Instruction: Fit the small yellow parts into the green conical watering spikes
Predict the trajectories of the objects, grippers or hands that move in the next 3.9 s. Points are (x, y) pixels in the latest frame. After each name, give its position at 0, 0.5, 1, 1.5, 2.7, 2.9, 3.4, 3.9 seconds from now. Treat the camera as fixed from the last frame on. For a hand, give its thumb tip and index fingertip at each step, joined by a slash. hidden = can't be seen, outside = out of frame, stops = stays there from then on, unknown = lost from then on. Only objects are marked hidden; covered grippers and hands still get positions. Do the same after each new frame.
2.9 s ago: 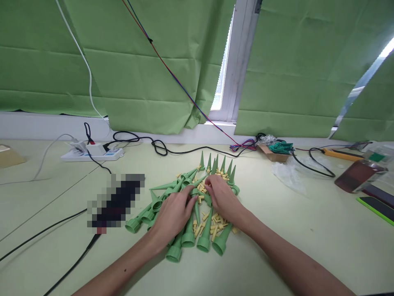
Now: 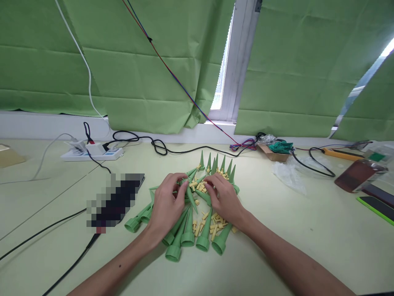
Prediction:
left hand: (188, 182)/(189, 180) (191, 184)/(193, 182) (196, 188)/(196, 180) (199, 191)/(198, 178) stops
right hand: (209, 184)/(202, 185) (205, 186)/(200, 188) (204, 188)/(199, 189) (206, 187)/(200, 188) (205, 187)/(204, 193) (203, 189)/(201, 184) (203, 190)/(200, 191) (203, 188)/(203, 194)

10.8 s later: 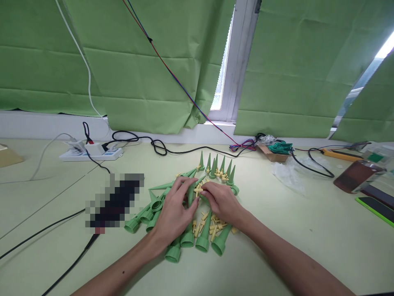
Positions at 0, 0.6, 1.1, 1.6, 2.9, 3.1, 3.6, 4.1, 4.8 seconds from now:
green conical watering spike: (190, 193) (194, 191) (197, 187) (198, 183) (208, 165) (204, 164) hidden hidden hidden
left hand: (196, 195)/(200, 180) (194, 182)/(191, 176) (194, 182)/(192, 179) (196, 187)/(191, 179) (197, 196)/(195, 193) (198, 198)/(197, 201) (197, 198)/(197, 204) (203, 202)/(203, 209) (204, 209)/(203, 217)
right hand: (205, 191)/(202, 196) (201, 196)/(197, 186) (202, 192)/(201, 188) (207, 184)/(203, 182) (204, 163)/(206, 166) (201, 161)/(201, 165) (203, 163)/(202, 167) (198, 163)/(196, 160) (183, 176)/(185, 176)

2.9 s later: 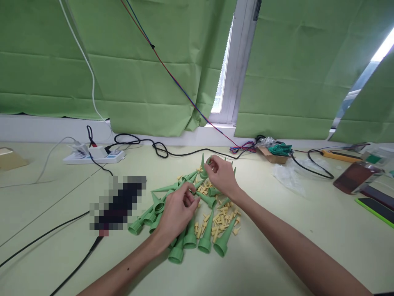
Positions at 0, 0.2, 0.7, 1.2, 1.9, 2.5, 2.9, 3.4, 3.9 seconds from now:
green conical watering spike: (191, 176) (191, 176) (191, 176) (191, 176) (188, 174) (185, 173) (183, 169) (194, 172) (196, 188)
left hand: (200, 198)/(197, 195) (200, 199)/(199, 203) (200, 200)/(200, 206) (205, 204)/(205, 210) (207, 210)/(205, 219) (206, 211)/(207, 219) (206, 210)/(205, 218) (200, 190)/(201, 198) (199, 185)/(200, 188)
right hand: (206, 165)/(208, 168) (203, 163)/(202, 166) (204, 165)/(204, 168) (200, 165)/(198, 162) (185, 177)/(187, 178) (188, 172)/(186, 174) (185, 166)/(185, 167) (198, 172)/(196, 166) (202, 199)/(198, 189)

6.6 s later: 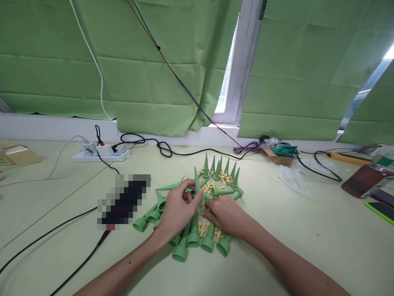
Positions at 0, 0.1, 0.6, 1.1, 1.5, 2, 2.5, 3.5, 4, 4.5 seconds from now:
right hand: (204, 213)/(211, 214) (204, 213)/(211, 214) (205, 209)/(209, 212) (207, 209)/(210, 216) (206, 202)/(207, 206) (209, 195)/(208, 199) (210, 193)/(210, 198) (211, 192)/(210, 196) (212, 192)/(206, 194) (208, 198)/(201, 189)

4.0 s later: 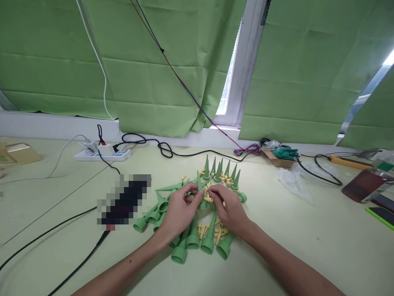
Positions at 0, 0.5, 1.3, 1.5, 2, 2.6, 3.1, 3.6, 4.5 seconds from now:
green conical watering spike: (200, 189) (197, 187) (199, 189) (200, 189) (203, 191) (205, 193) (206, 197) (206, 194) (207, 192)
left hand: (206, 191)/(200, 196) (202, 187)/(197, 192) (202, 189)/(200, 193) (203, 189)/(201, 194) (203, 190)/(204, 188) (203, 187)/(202, 185) (206, 193)/(205, 183) (207, 197)/(206, 188) (210, 198)/(203, 183)
right hand: (213, 193)/(206, 195) (208, 199)/(202, 190) (208, 198)/(208, 204) (209, 197)/(212, 206) (210, 193)/(217, 204) (214, 190)/(211, 196) (214, 190)/(216, 201) (213, 190)/(219, 204) (217, 188)/(217, 199)

